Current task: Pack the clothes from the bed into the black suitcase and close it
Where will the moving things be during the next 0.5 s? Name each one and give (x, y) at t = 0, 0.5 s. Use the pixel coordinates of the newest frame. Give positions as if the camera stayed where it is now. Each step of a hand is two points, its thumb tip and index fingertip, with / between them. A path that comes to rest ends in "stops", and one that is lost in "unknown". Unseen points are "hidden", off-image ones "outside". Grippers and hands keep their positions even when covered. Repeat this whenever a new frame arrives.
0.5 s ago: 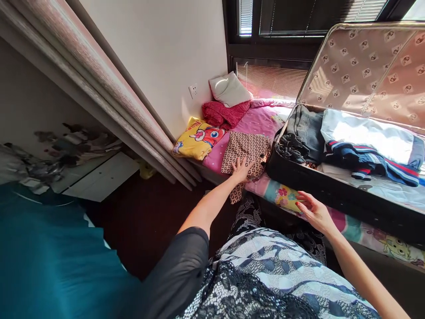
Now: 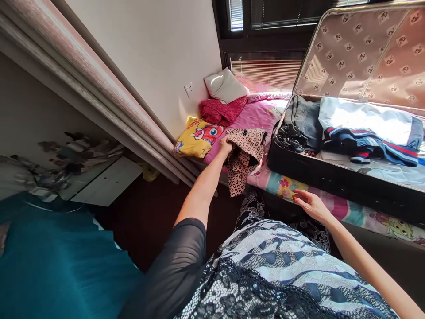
right hand: (292, 198)/(289, 193) (279, 198)/(276, 195)

